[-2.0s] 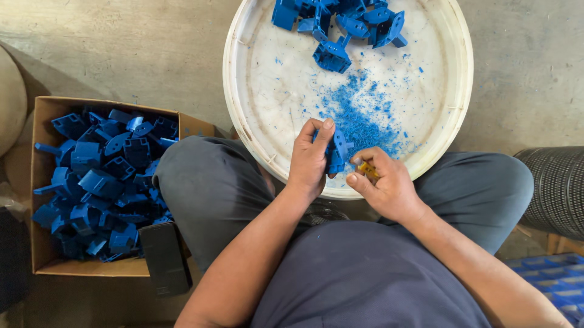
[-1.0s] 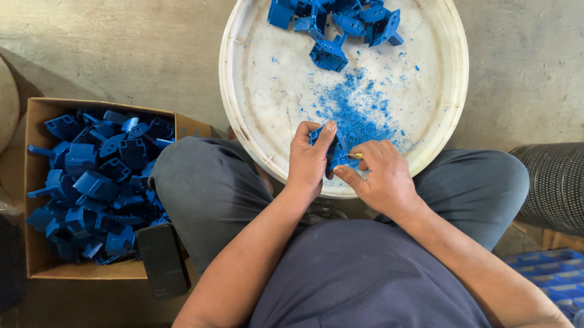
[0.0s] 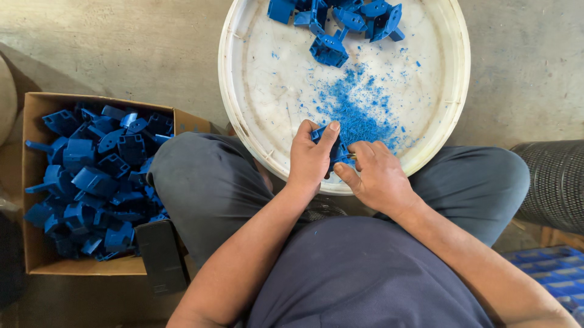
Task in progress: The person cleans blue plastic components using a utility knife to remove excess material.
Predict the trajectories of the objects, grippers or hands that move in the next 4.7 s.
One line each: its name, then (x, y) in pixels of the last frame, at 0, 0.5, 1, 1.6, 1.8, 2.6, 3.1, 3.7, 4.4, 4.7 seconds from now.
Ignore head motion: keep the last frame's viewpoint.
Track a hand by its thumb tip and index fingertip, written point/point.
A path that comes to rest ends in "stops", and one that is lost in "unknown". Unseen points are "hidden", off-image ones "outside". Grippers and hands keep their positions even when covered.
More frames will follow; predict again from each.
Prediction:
blue plastic component: (336, 150) (334, 148) (334, 149) (337, 150) (336, 151) (339, 152) (341, 154) (340, 150) (340, 158) (361, 143)
yellow utility knife: (356, 157) (364, 155) (366, 161) (369, 153) (374, 157) (378, 161) (360, 166) (370, 165) (379, 164) (385, 149)
left hand: (334, 124)/(324, 138) (332, 121)/(324, 137) (336, 125)/(327, 138) (339, 126)/(328, 139) (334, 123)/(326, 137) (342, 128)/(333, 138) (343, 128)/(336, 137) (335, 124)/(334, 132) (336, 130)/(338, 138) (359, 142)/(354, 126)
right hand: (335, 168)/(351, 155) (338, 170)/(354, 153) (351, 165)/(346, 154) (354, 153)/(355, 150) (351, 169)/(362, 151) (335, 181)/(360, 172) (333, 181)/(360, 169) (338, 179)/(360, 158) (356, 166)/(358, 154) (365, 149)/(376, 141)

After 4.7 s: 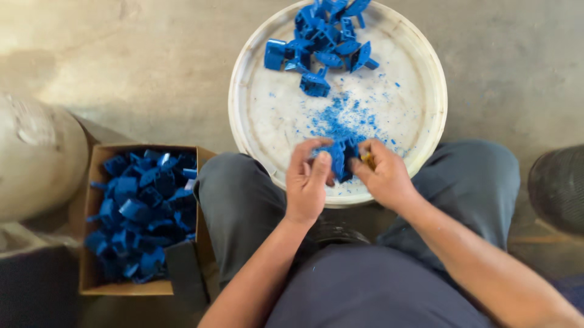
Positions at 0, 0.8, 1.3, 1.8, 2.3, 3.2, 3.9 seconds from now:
blue plastic component: (339, 158) (303, 120) (315, 123) stops
yellow utility knife: (368, 159) (338, 139) (329, 142) (325, 145) (326, 138) (335, 136) (330, 138)
left hand: (326, 155)/(323, 144) (291, 103)/(294, 105) (308, 112)/(305, 109) (305, 114)/(303, 110) (304, 114)/(302, 111) (303, 114)/(300, 113) (306, 110)/(306, 111)
right hand: (349, 163)/(359, 155) (333, 144)/(329, 135) (329, 145)/(321, 154) (324, 146)/(319, 159) (330, 143)/(325, 138) (335, 144)/(336, 144) (335, 143)/(332, 145)

